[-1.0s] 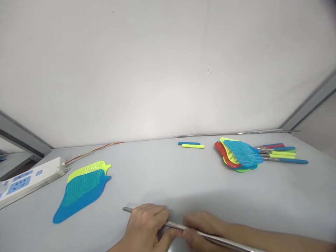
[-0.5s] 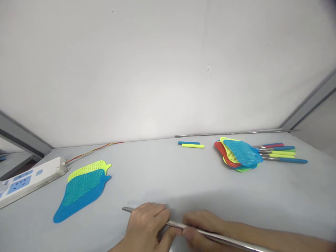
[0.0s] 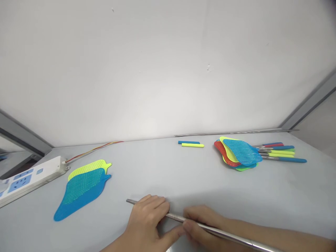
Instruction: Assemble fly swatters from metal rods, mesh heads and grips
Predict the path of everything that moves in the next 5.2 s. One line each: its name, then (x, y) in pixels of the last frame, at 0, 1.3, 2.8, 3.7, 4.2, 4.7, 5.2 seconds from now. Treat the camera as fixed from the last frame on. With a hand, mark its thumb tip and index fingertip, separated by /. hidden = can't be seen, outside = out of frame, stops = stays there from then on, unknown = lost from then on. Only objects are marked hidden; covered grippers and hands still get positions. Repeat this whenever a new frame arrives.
silver telescopic metal rod: (202, 226) (215, 217) (215, 219) (216, 217) (216, 219) (216, 223) (216, 222)
left hand: (182, 223)/(164, 226) (177, 208)/(165, 214) (173, 210)/(154, 225) (176, 212)/(156, 224) (174, 213)/(158, 227) (175, 213)/(159, 228) (177, 214)/(161, 224)
right hand: (186, 226)/(194, 240) (185, 203)/(195, 230) (191, 205)/(203, 240) (189, 204)/(199, 237) (189, 208)/(200, 241) (190, 210)/(200, 242) (190, 208)/(196, 241)

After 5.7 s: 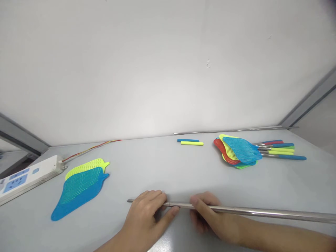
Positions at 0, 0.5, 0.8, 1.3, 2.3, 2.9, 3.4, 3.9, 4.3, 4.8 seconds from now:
silver telescopic metal rod: (218, 209) (218, 209) (218, 215) (205, 226) (211, 225) (214, 222) (218, 212) (219, 212) (217, 220) (217, 224)
left hand: (174, 206)/(162, 217) (172, 203)/(160, 208) (175, 207)/(157, 215) (180, 216)/(157, 219) (173, 214)/(156, 227) (171, 212)/(161, 225) (175, 206)/(165, 209) (172, 205)/(159, 212) (175, 208)/(154, 218) (173, 211)/(155, 221)
right hand: (190, 194)/(197, 227) (190, 193)/(196, 223) (189, 199)/(195, 231) (188, 217)/(192, 241) (188, 216)/(191, 243) (186, 214)/(193, 242) (189, 199)/(198, 230) (189, 197)/(195, 227) (186, 213)/(190, 234) (188, 218)/(191, 237)

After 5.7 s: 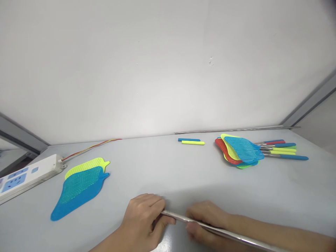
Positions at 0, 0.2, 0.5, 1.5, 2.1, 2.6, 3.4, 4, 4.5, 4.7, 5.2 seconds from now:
silver telescopic metal rod: (216, 230) (218, 230) (221, 222) (222, 217) (222, 216) (223, 221) (225, 201) (226, 199) (226, 220) (227, 221) (228, 222)
left hand: (170, 213)/(159, 224) (173, 212)/(161, 220) (175, 210)/(162, 210) (175, 207)/(155, 216) (171, 208)/(155, 222) (169, 211)/(160, 224) (172, 205)/(167, 208) (176, 210)/(164, 214) (178, 211)/(158, 220) (177, 214)/(160, 226) (177, 217)/(165, 231)
right hand: (190, 230)/(194, 241) (191, 224)/(199, 238) (195, 214)/(211, 228) (189, 209)/(195, 231) (188, 214)/(195, 232) (188, 219)/(195, 237) (193, 194)/(207, 219) (196, 188)/(206, 218) (190, 206)/(198, 231) (190, 206)/(198, 231) (191, 210)/(199, 233)

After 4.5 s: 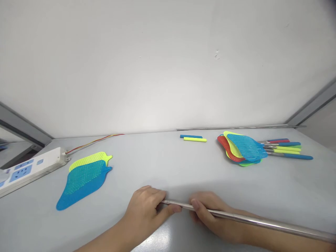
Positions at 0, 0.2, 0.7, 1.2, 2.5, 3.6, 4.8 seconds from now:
silver telescopic metal rod: (227, 215) (228, 216) (228, 218) (231, 207) (230, 207) (230, 221) (228, 188)
left hand: (179, 205)/(159, 213) (178, 208)/(161, 219) (178, 211)/(166, 223) (179, 205)/(166, 217) (177, 203)/(166, 213) (179, 217)/(176, 217) (173, 199)/(170, 203)
right hand: (192, 201)/(198, 224) (192, 201)/(198, 224) (192, 204)/(199, 227) (192, 196)/(200, 222) (193, 193)/(198, 220) (191, 210)/(201, 228) (195, 181)/(207, 207)

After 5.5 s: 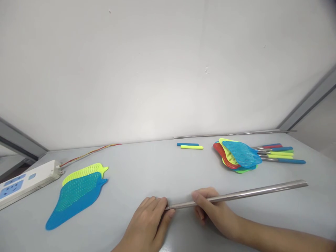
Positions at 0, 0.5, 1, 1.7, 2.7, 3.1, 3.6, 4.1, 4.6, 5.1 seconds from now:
silver telescopic metal rod: (225, 197) (225, 197) (223, 195) (230, 217) (232, 234) (231, 210) (228, 200) (232, 225) (179, 238) (186, 238)
left hand: (171, 211)/(167, 221) (170, 212)/(169, 218) (165, 211)/(163, 223) (166, 220)/(162, 233) (171, 231)/(163, 244) (175, 231)/(171, 246) (169, 211)/(171, 222) (169, 228)/(166, 240) (172, 232)/(164, 248) (174, 231)/(166, 246)
right hand: (191, 192)/(202, 220) (192, 192)/(206, 218) (197, 187)/(206, 221) (191, 206)/(202, 240) (192, 221)/(204, 248) (194, 203)/(203, 240) (198, 190)/(206, 222) (197, 210)/(203, 244) (196, 241)/(206, 245) (193, 234)/(202, 239)

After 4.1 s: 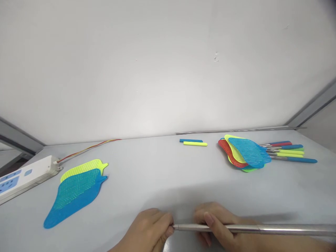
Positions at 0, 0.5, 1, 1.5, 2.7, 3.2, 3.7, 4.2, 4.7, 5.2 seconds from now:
silver telescopic metal rod: (242, 229) (184, 240) (191, 240) hidden (230, 200) (235, 209) (232, 209) (209, 186) (199, 198) (183, 209)
left hand: (173, 229)/(169, 241) (176, 234)/(167, 248) (179, 233)/(169, 247) (181, 241)/(169, 248) (175, 226)/(170, 241) (176, 227)/(167, 244) (176, 221)/(180, 228) (160, 187)/(165, 185) (154, 177)/(160, 175) (154, 174)/(160, 179)
right hand: (204, 212)/(209, 246) (204, 247)/(212, 248) (200, 238)/(207, 241) (199, 238)/(207, 238) (198, 193)/(206, 229) (196, 204)/(207, 238) (194, 209)/(212, 228) (224, 169)/(228, 197) (202, 195)/(209, 212) (188, 211)/(175, 230)

